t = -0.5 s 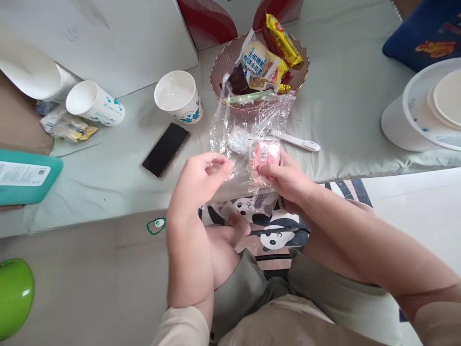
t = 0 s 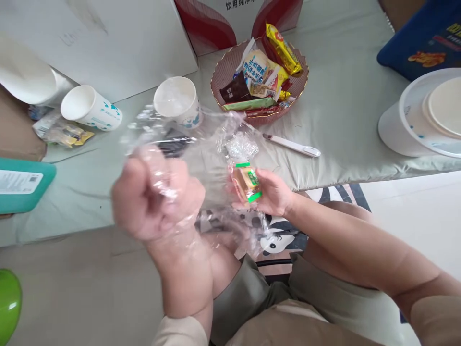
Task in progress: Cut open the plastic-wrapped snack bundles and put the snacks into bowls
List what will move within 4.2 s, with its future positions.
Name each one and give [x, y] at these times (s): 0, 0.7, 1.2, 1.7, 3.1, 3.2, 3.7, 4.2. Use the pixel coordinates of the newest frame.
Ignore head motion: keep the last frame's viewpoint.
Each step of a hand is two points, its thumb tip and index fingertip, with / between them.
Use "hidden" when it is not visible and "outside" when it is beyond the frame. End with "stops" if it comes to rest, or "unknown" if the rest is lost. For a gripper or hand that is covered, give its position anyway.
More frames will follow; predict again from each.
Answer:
pink and green snack packets: [245, 184] [271, 181] [232, 55] [224, 72] stops
clear plastic wrap: [202, 178] [164, 196] [116, 207] [131, 197] [256, 197] [250, 193] [191, 162] [225, 163]
left hand: [129, 141]/[162, 188] [70, 154]/[120, 182] [81, 153]/[112, 186] [77, 251]/[115, 243] [230, 190]/[223, 190] [215, 184]/[207, 185] [142, 156]/[145, 165] [168, 167]/[159, 154]
right hand: [254, 168]/[234, 172] [255, 178]/[257, 176] [225, 14]/[215, 18] [233, 175]/[221, 167] [265, 169]/[270, 167] [266, 161]/[268, 156] [253, 176]/[244, 161] [289, 137]/[299, 120]

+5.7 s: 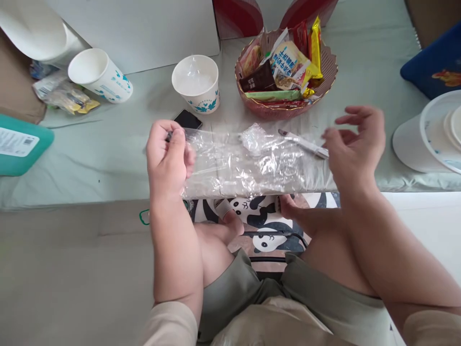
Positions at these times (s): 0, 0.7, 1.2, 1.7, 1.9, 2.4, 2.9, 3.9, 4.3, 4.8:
clear plastic wrap: [252, 163] [254, 157] [263, 153] [263, 184] [260, 180] [259, 170] [262, 165] [266, 178] [261, 167] [247, 145]
left hand: [193, 127]/[182, 135] [229, 146]/[243, 151] [252, 161]/[248, 155] [235, 166]/[245, 170] [230, 154]/[240, 164] [243, 161]/[239, 147] [250, 163]/[241, 156] [252, 164]/[259, 159] [251, 167]/[259, 150] [224, 158]/[223, 146]
right hand: [322, 129]/[340, 114] [254, 159]/[264, 162] [271, 161]/[270, 151] [277, 166]/[276, 171] [286, 157]/[274, 157] [273, 159]/[283, 131] [270, 162]/[276, 161] [261, 180]/[279, 186] [267, 163]/[271, 166] [238, 150]/[247, 149]

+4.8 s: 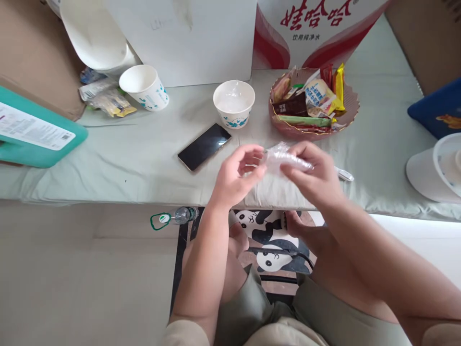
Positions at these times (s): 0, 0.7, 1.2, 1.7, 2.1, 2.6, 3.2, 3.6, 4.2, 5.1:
clear plastic wrap: [287, 160] [230, 107] [230, 102] [230, 96] stops
clear plastic wrap: [282, 153] [282, 153] [282, 153] [277, 158] [269, 162] [275, 165] [252, 156] [282, 169] [285, 169] [273, 154]
green and white snack packets: [282, 153] [282, 153] [282, 153] [277, 158] [268, 160] [275, 165] [252, 156] [281, 169] [283, 180] [266, 156]
white utility knife: [340, 173] [340, 173] [340, 173] [340, 173] [340, 173] [314, 173] [310, 167] [319, 166] stops
left hand: [265, 169]/[263, 158] [232, 154]/[234, 155] [234, 154]/[234, 155] [241, 158]/[241, 160] [285, 167]/[274, 152] [278, 153]/[273, 151] [242, 143]/[250, 143] [287, 164]/[285, 155] [280, 179]/[286, 167] [263, 156]/[266, 151]
right hand: [279, 163]/[288, 163] [233, 108]/[233, 109] [220, 121]/[225, 113] [270, 162]/[272, 145] [282, 178]/[284, 163] [306, 169]/[302, 171] [306, 169]/[304, 172] [296, 176]/[293, 178] [337, 153]/[337, 152] [307, 179]/[307, 180]

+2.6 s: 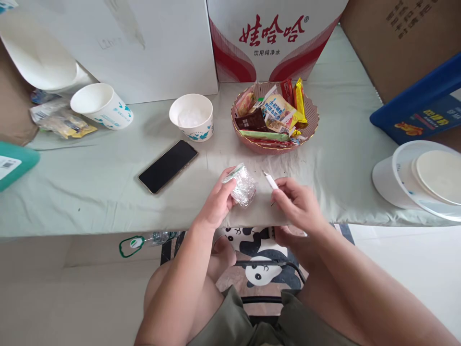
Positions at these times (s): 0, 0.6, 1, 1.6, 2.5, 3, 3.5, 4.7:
clear plastic wrap: [241, 185] [215, 179] [246, 190] [248, 191] [236, 175] [238, 175] [243, 191] [219, 206]
green and white snack packets: [241, 185] [215, 179] [246, 190] [247, 203] [231, 176] [239, 190] [256, 190] [247, 201]
white utility knife: [279, 193] [279, 185] [288, 183] stops
left hand: [238, 176]/[239, 170] [197, 169]/[212, 165] [245, 189]/[249, 176] [237, 207]/[248, 189] [223, 180]/[229, 173] [235, 183]/[237, 169] [246, 182]/[251, 181] [201, 176]/[193, 203]
right hand: [272, 189]/[270, 190] [275, 187]/[275, 189] [258, 200]/[255, 202] [296, 174]/[297, 172] [267, 204]/[267, 205] [254, 200]/[261, 201] [248, 270]/[247, 270] [262, 190]/[237, 192]

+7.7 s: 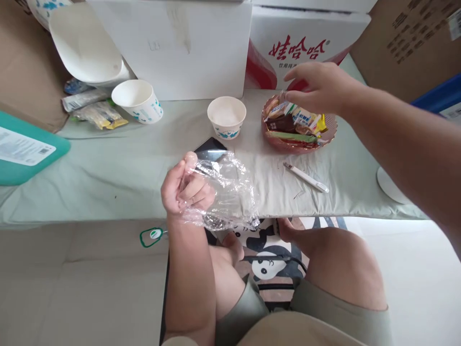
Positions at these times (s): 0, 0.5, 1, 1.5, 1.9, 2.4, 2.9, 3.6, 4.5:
clear plastic wrap: [222, 190] [254, 192] [279, 176] [277, 176] [270, 176] [269, 184] [274, 186] [284, 184] [277, 183]
left hand: [182, 161]/[185, 179] [214, 157]/[214, 171] [238, 160]/[233, 162] [209, 144]/[229, 159] [243, 152]/[234, 163] [236, 165]/[234, 173] [232, 172]/[234, 178] [242, 163]/[236, 164] [224, 151]/[213, 172]
right hand: [281, 103]/[280, 93] [289, 172]/[280, 182] [326, 155]/[315, 167] [332, 155]/[325, 163] [314, 178]/[323, 153] [309, 171]/[314, 158] [317, 176]/[328, 159] [336, 172]/[337, 165] [323, 171]/[337, 157]

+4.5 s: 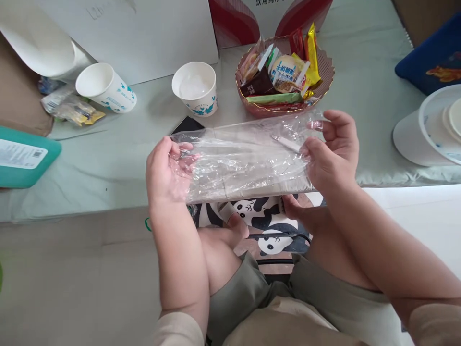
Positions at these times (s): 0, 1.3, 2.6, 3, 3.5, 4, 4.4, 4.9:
clear plastic wrap: [245, 161] [236, 160] [264, 150] [261, 152] [260, 157] [259, 160] [265, 177] [264, 173]
left hand: [174, 130]/[172, 155] [179, 136]/[175, 131] [247, 155]/[235, 129] [256, 163]/[245, 146] [230, 143]/[231, 144] [271, 176]/[266, 167] [244, 151]/[237, 153] [217, 131]/[211, 150]
right hand: [303, 138]/[322, 117] [245, 164]/[261, 163] [284, 180]/[286, 158] [281, 173]/[279, 165] [286, 159]/[287, 160] [285, 161]/[285, 158] [287, 158]/[287, 156] [292, 156]/[290, 153]

